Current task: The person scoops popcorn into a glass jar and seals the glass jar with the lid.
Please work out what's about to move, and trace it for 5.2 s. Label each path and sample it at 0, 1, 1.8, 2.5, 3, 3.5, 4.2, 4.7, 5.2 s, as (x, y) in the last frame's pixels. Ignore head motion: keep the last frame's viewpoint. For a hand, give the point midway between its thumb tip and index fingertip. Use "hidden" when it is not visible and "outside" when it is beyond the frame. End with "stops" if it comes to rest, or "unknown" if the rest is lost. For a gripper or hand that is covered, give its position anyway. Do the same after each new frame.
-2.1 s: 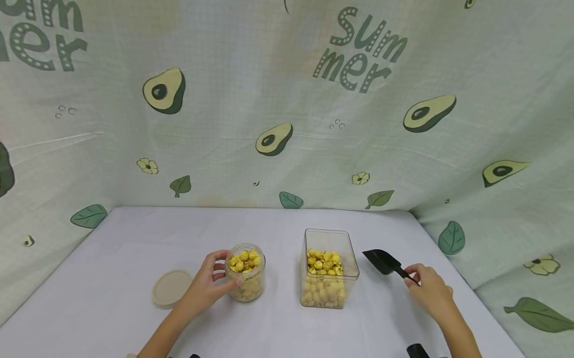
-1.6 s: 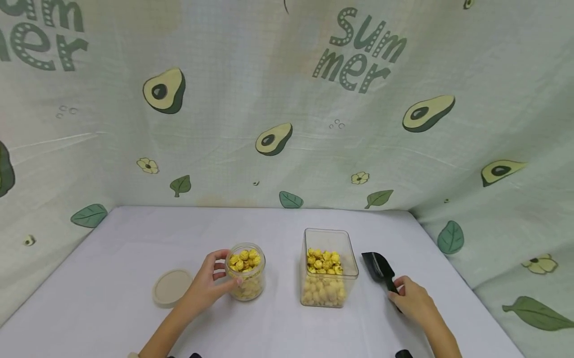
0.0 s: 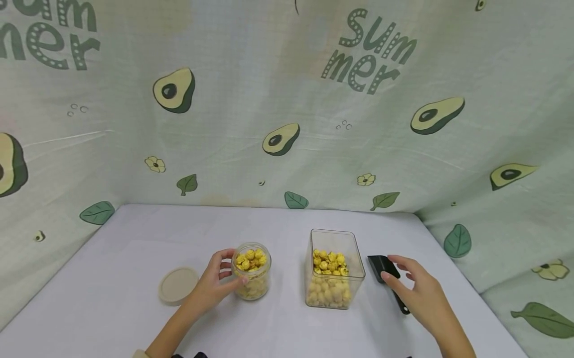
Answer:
round beige lid: (179, 285) (179, 285) (179, 285) (179, 285) (179, 285) (180, 284) (181, 284) (188, 277) (208, 263)
left hand: (240, 268) (240, 268) (241, 269) (240, 268) (196, 272) (175, 286) (178, 288) (184, 281) (207, 265)
right hand: (389, 267) (263, 276) (262, 266) stops

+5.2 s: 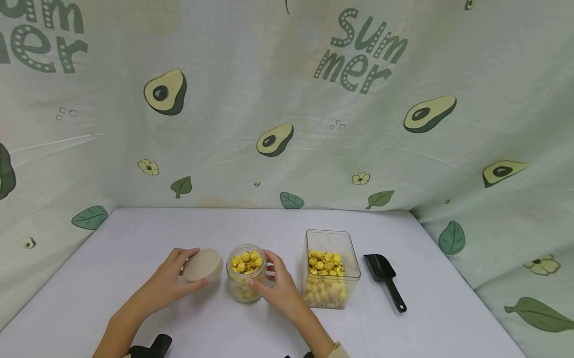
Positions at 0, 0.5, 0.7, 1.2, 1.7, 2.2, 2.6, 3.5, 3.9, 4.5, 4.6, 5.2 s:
round beige lid: (203, 266) (223, 254) (232, 252) (245, 256) stops
left hand: (202, 268) (223, 256) (232, 255) (244, 260) (246, 261) (245, 261) (245, 261) (243, 258) (242, 257) (247, 261) stops

